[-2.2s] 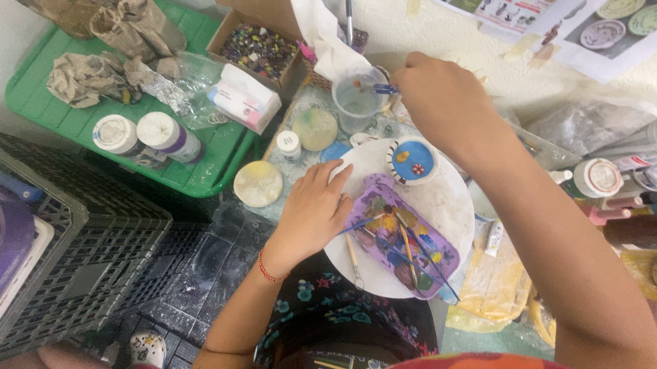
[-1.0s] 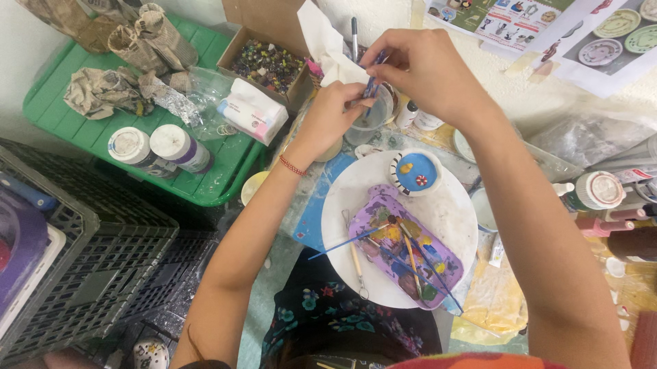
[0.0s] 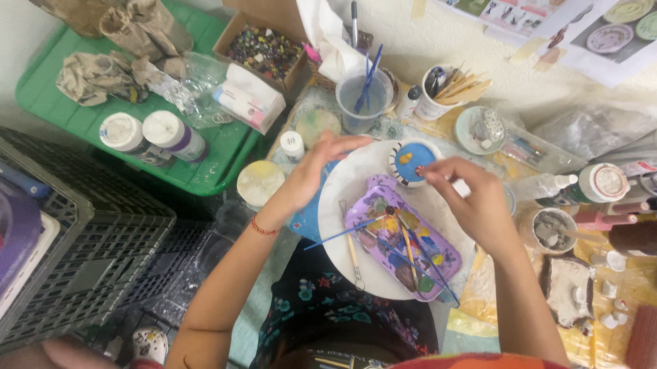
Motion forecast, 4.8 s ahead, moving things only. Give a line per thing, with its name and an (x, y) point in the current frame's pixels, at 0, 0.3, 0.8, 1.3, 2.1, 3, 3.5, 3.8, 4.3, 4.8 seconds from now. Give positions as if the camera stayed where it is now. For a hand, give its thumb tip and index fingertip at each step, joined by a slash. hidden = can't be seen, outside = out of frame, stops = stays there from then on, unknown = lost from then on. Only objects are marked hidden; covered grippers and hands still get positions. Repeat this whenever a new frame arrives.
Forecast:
purple paint palette tray: (402, 238) (401, 235) (415, 232) (414, 238) (404, 240) (404, 242) (404, 244) (401, 243) (407, 237) (415, 233)
blue flat paintbrush: (429, 260) (429, 260) (429, 260) (438, 255) (434, 243) (434, 246) (433, 249) (451, 254) (460, 257) (419, 254)
left hand: (325, 134)/(366, 143) (351, 185)/(377, 172) (384, 197)/(397, 176) (383, 194)/(395, 182) (380, 196)/(389, 183) (380, 195)/(385, 190) (379, 195)/(379, 192) (374, 192)/(370, 190) (378, 189)/(381, 181) (417, 261)/(421, 235)
right hand: (429, 179)/(427, 173) (448, 225)/(453, 219) (460, 286)/(481, 265) (441, 273)/(451, 261) (450, 263)/(451, 252) (453, 266)/(451, 256) (452, 272)/(452, 262) (473, 279)/(472, 271) (486, 282)/(486, 276) (411, 290)/(415, 277)

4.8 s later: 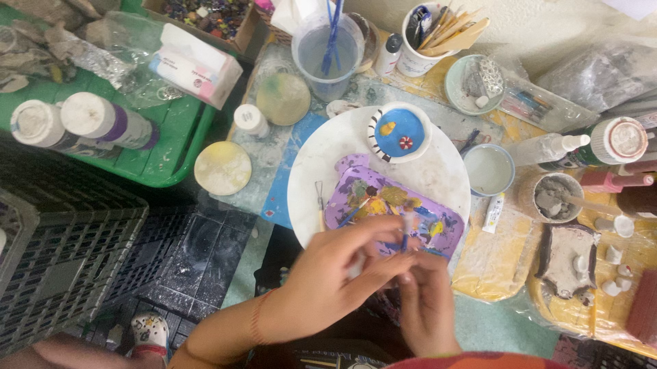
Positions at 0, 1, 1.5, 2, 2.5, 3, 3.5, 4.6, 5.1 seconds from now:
blue flat paintbrush: (404, 246) (414, 253) (413, 256) (411, 256) (405, 255) (401, 256) (405, 255) (392, 248) (391, 252)
left hand: (399, 261)/(404, 228) (414, 272)/(431, 234) (415, 273)/(430, 237) (407, 272)/(425, 239) (404, 269)/(422, 235) (399, 270)/(414, 241) (402, 268)/(414, 241) (392, 262)/(402, 233) (390, 266)/(399, 240)
right hand: (404, 273)/(407, 259) (450, 233)/(461, 227) (446, 237)/(456, 233) (442, 245)/(451, 233) (435, 239)/(441, 234) (432, 249)/(444, 236) (435, 232)/(442, 231) (422, 231)/(429, 228) (425, 232)/(435, 228)

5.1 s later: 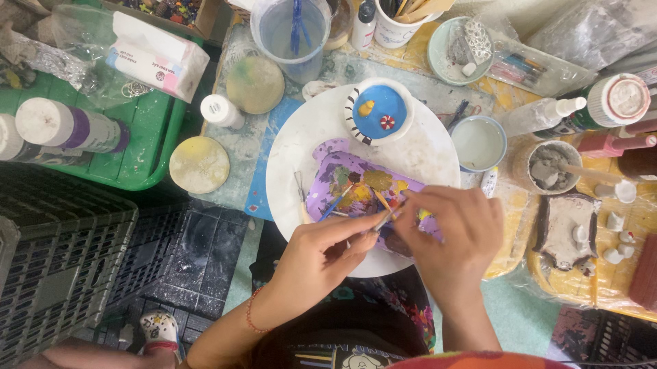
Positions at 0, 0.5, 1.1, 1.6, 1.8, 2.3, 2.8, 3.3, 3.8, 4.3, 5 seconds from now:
blue flat paintbrush: (375, 229) (352, 231) (338, 232) (344, 236) (352, 236) (351, 254) (316, 203) (318, 187) (325, 200) (339, 226) (354, 236)
left hand: (372, 244)/(380, 216) (346, 245)/(359, 218) (334, 250)/(346, 217) (346, 252)/(359, 217) (349, 254)/(364, 220) (344, 266)/(363, 244) (315, 215)/(324, 185) (318, 195)/(328, 172) (322, 210)/(337, 186) (329, 235)/(347, 216) (342, 245)/(359, 224)
right hand: (408, 205)/(416, 200) (433, 215)/(431, 219) (374, 217)/(379, 198) (383, 207)/(388, 202) (393, 203)/(403, 197) (424, 209)/(416, 214) (358, 179)/(362, 172) (350, 179)/(350, 167) (379, 174)/(373, 172) (374, 220)/(383, 202) (392, 220)/(403, 218)

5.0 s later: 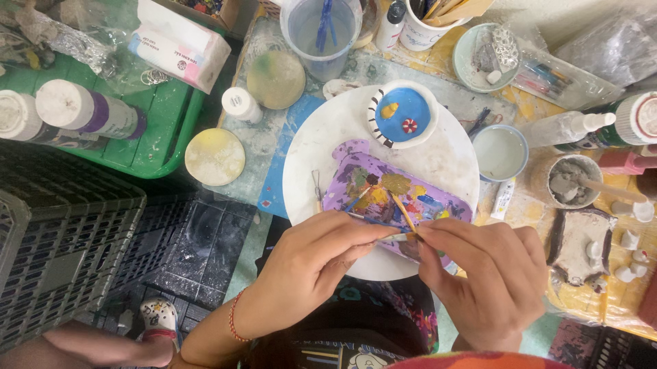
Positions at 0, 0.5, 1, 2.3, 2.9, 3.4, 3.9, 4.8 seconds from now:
blue flat paintbrush: (381, 240) (378, 228) (381, 257) (386, 231) (371, 246) (380, 267) (409, 300) (420, 275)
left hand: (367, 248)/(387, 228) (369, 245)/(385, 216) (380, 262)/(389, 250) (386, 242)/(391, 222) (396, 251)/(404, 234) (404, 270)/(411, 252) (409, 297)/(423, 300) (412, 281)/(429, 266)
right hand: (421, 226)/(435, 224) (419, 215)/(421, 216) (415, 249)/(435, 240) (416, 227)/(431, 220) (432, 233)/(453, 242) (435, 259)/(467, 275) (451, 304)/(488, 307) (467, 238)/(496, 247)

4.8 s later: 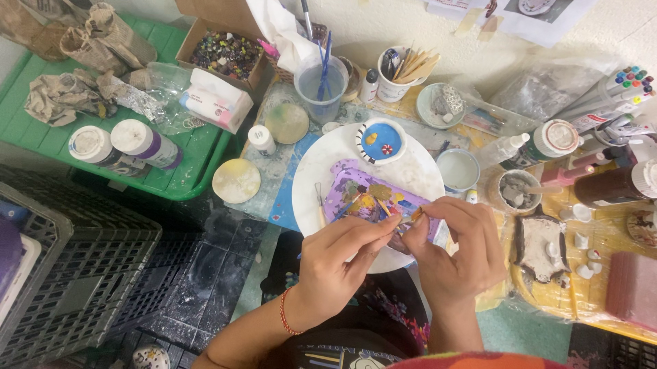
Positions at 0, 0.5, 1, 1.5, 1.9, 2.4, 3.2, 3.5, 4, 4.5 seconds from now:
blue flat paintbrush: (390, 232) (368, 241) (374, 243) (384, 237) (388, 236) (382, 233) (356, 229) (314, 167) (286, 87) (293, 62)
thin blue paintbrush: (331, 227) (331, 227) (331, 227) (331, 227) (331, 227) (331, 227) (331, 227) (331, 227) (331, 227) (316, 234)
left hand: (385, 236)/(393, 214) (374, 251)/(383, 236) (375, 252)/(383, 239) (376, 247)/(382, 227) (378, 244)/(384, 228) (378, 241)/(384, 222) (361, 240)/(369, 225) (324, 180)/(331, 165) (296, 91)/(296, 87) (302, 87)/(316, 74)
right hand: (420, 209)/(435, 206) (445, 238)/(446, 231) (411, 238)/(429, 228) (413, 229)/(424, 222) (413, 230)/(425, 226) (409, 222)/(422, 218) (443, 218)/(431, 229) (372, 193)/(376, 186) (354, 190)/(359, 184) (327, 239)/(325, 204)

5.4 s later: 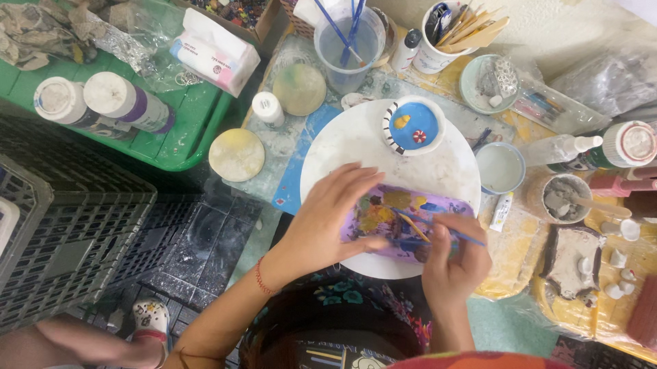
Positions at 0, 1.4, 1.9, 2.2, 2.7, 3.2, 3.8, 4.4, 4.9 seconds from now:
thin blue paintbrush: (443, 229) (391, 243) (411, 281) (415, 287) (416, 285) (390, 314) (348, 252) (337, 219) (354, 243)
left hand: (382, 244)/(378, 175) (429, 253)/(439, 246) (434, 288)/(450, 285) (433, 295)/(451, 282) (430, 291)/(442, 286) (424, 286)/(429, 325) (369, 242)/(395, 254) (360, 219)/(376, 209) (384, 247)/(393, 227)
right hand: (446, 223)/(440, 222) (469, 248)/(446, 241) (447, 282)/(451, 246) (445, 281)/(451, 262) (451, 271)/(456, 262) (455, 269)/(450, 266) (418, 222)/(417, 219) (386, 210)/(390, 203) (404, 249)/(414, 222)

